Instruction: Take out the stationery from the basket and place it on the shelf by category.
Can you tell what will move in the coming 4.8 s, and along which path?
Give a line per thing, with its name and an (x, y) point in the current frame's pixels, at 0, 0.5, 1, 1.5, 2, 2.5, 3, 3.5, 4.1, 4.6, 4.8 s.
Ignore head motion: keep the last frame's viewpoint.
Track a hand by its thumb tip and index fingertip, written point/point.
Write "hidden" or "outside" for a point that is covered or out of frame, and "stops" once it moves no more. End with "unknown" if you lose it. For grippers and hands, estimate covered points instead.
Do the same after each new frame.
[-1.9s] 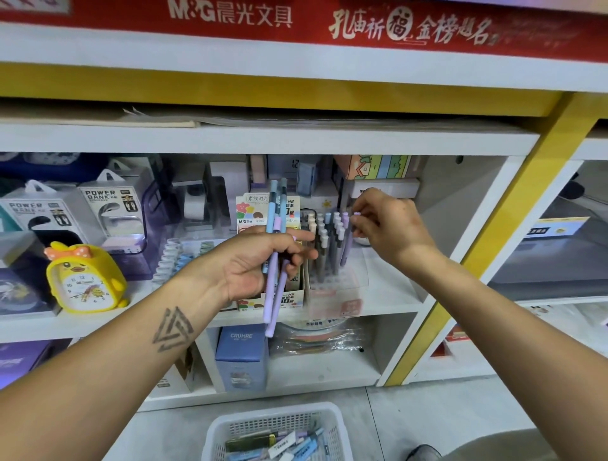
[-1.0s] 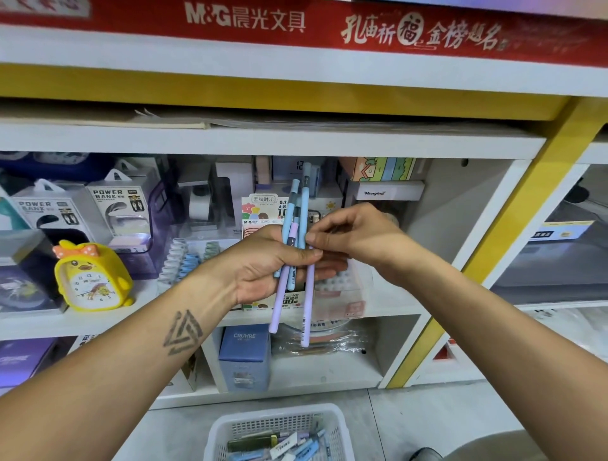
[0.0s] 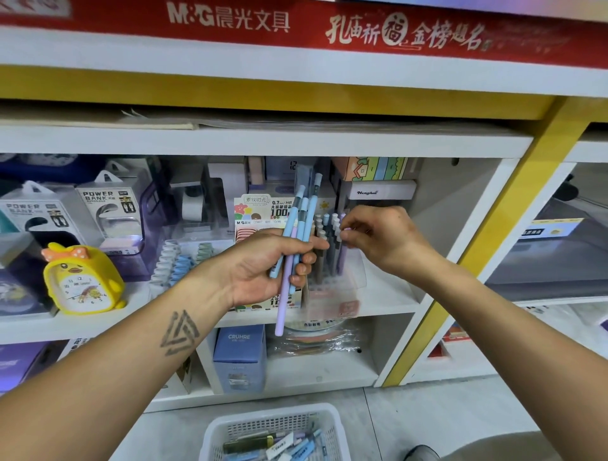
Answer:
purple pen: (286, 285) (288, 287) (279, 286) (350, 248) (348, 256) hidden hidden hidden hidden hidden hidden
light blue pen: hidden hidden hidden hidden hidden hidden (315, 229) (336, 235) (328, 248) hidden hidden
light blue pen: hidden hidden hidden (289, 238) (288, 239) (291, 241) (307, 254) (279, 243) (283, 246) (288, 249) (296, 248)
light blue pen: hidden hidden hidden (270, 223) (269, 224) (271, 224) (286, 232) (260, 224) (263, 228) (269, 230) (274, 230)
left hand: (313, 252)/(329, 253) (318, 256)/(316, 245) (315, 250)/(325, 248) (294, 235)/(303, 239) (294, 235)/(304, 240) (296, 238)/(306, 242) (313, 256)/(323, 262) (285, 245)/(297, 248) (288, 248)/(300, 251) (292, 251)/(305, 254) (299, 251)/(312, 255)
right hand: (344, 231)/(343, 233) (318, 225)/(313, 218) (307, 232)/(307, 233) (361, 211)/(358, 212) (354, 230)/(350, 232) (336, 239)/(337, 210) (343, 193)/(337, 193) (338, 215)/(341, 213) (332, 227)/(327, 225) (335, 223)/(331, 222) (331, 205)/(326, 200)

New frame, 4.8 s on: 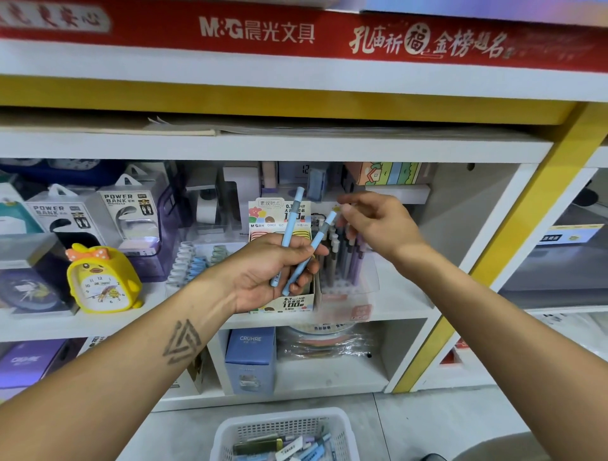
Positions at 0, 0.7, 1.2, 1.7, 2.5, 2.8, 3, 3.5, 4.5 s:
light blue pen: (310, 252) (344, 247) (340, 253) hidden hidden hidden hidden hidden hidden
light blue pen: (289, 234) (300, 235) (309, 240) (344, 247) (344, 259) (346, 259) hidden hidden hidden
left hand: (313, 254)/(326, 258) (316, 238)/(313, 249) (309, 242)/(322, 250) (326, 261)/(321, 255) (332, 295)/(330, 289) (332, 295)/(329, 282) (331, 299)/(328, 273) (320, 285)/(322, 263) outside
right hand: (344, 209)/(340, 204) (352, 222)/(348, 225) (346, 231)/(341, 230) (360, 203)/(363, 197) (345, 242)/(351, 244) (348, 242)/(341, 233) (346, 249)/(353, 211) (345, 256)/(353, 214) outside

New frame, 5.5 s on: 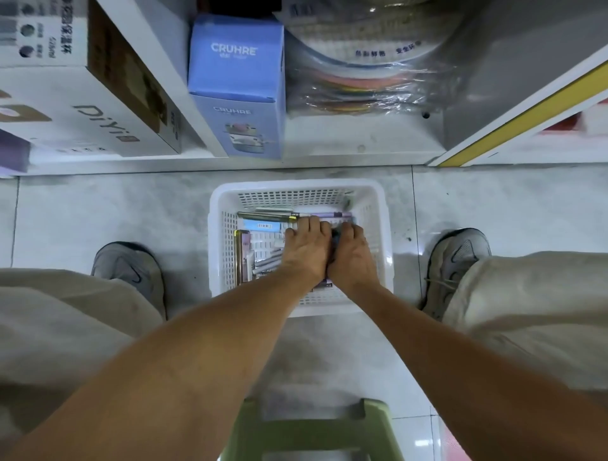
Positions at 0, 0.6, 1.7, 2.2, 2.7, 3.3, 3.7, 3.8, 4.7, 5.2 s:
bunch of pastel pens and erasers: (321, 255) (320, 249) outside hidden hidden hidden hidden hidden hidden hidden
left hand: (323, 257)/(321, 230) (309, 253)/(315, 227) unknown
right hand: (332, 255)/(342, 222) (352, 240)/(347, 209) unknown

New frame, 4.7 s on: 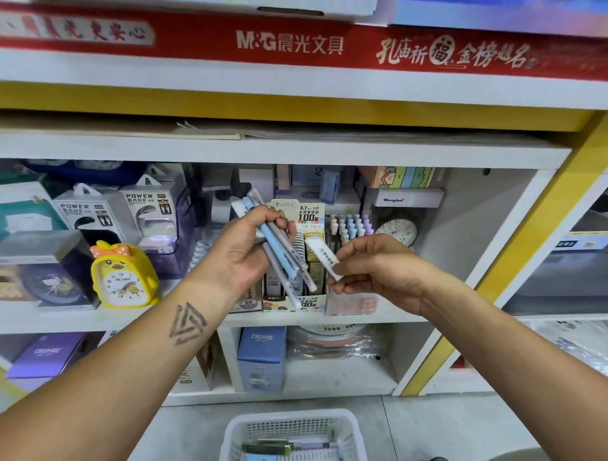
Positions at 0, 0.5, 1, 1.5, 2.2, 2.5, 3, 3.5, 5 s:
bunch of pastel pens and erasers: (275, 247) (259, 259) (201, 268) (150, 288) (128, 289) (137, 291) (138, 290) (148, 287) (262, 284)
white rectangular eraser: (324, 258) (324, 237) (268, 256) (225, 259) (199, 246) (214, 234) (217, 234) (239, 242) (300, 237)
left hand: (287, 218)/(283, 214) (273, 234)/(267, 226) (218, 243)/(206, 233) (164, 265)/(154, 254) (144, 270)/(133, 263) (151, 267)/(143, 260) (153, 267)/(146, 259) (165, 265)/(156, 257) (290, 265)/(300, 254)
right hand: (335, 275)/(334, 265) (318, 251)/(316, 253) (275, 241)/(277, 235) (242, 250)/(241, 246) (221, 253)/(210, 246) (224, 226)/(220, 214) (224, 224)/(224, 223) (246, 226)/(239, 227) (315, 226)/(311, 225)

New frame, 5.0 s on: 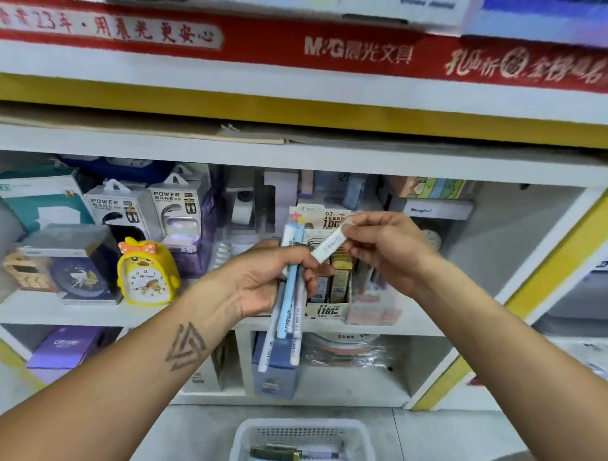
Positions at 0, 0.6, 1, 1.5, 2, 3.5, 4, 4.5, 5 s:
bunch of pastel pens and erasers: (289, 290) (258, 277) (206, 279) (205, 287) (213, 290) (184, 283) (173, 301) (169, 307) (185, 316)
white rectangular eraser: (329, 244) (305, 238) (272, 247) (268, 271) (270, 274) hidden hidden hidden hidden
blue rectangular eraser: hidden hidden hidden hidden hidden (253, 246) (241, 244) (239, 256) hidden
left hand: (319, 273)/(327, 262) (276, 259)/(279, 253) (222, 257)/(213, 249) (223, 264)/(219, 257) (236, 270)/(232, 261) (206, 258)/(204, 252) (196, 276)/(199, 267) (199, 284)/(201, 277) (225, 296)/(229, 278)
right hand: (343, 234)/(339, 232) (322, 232)/(319, 225) (278, 233)/(272, 231) (270, 262)/(261, 261) (277, 264)/(261, 267) (267, 240)/(266, 237) (253, 234)/(241, 224) (246, 252)/(235, 252) (204, 253)/(202, 249)

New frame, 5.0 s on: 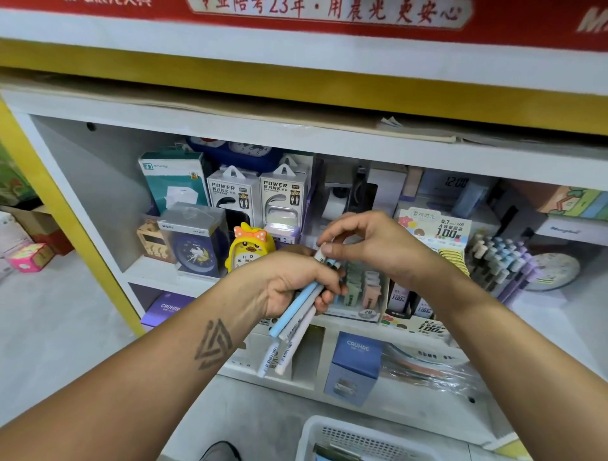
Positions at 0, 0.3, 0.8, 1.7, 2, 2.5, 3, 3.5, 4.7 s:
bunch of pastel pens and erasers: (297, 309) (308, 307) (310, 282) (291, 282) (293, 288) (309, 281) (405, 272) (434, 275) (446, 296)
white rectangular eraser: (322, 254) (358, 232) (360, 266) (378, 250) (371, 270) (371, 273) hidden hidden hidden
pale pink pen: hidden hidden hidden hidden hidden hidden (435, 297) (544, 277) (486, 261)
left hand: (337, 296)/(342, 278) (346, 295)/(350, 280) (357, 261)/(345, 246) (324, 259)/(320, 252) (329, 264)/(323, 260) (340, 250)/(340, 250) (429, 235)/(432, 226) (458, 251)/(454, 241) (483, 276)/(482, 270)
right hand: (322, 250)/(320, 245) (374, 220)/(370, 220) (352, 239)/(350, 235) (382, 235)/(374, 230) (369, 260)/(361, 258) (365, 252)/(356, 247) (432, 286)/(423, 265) (548, 264)/(551, 229) (495, 257)/(486, 260)

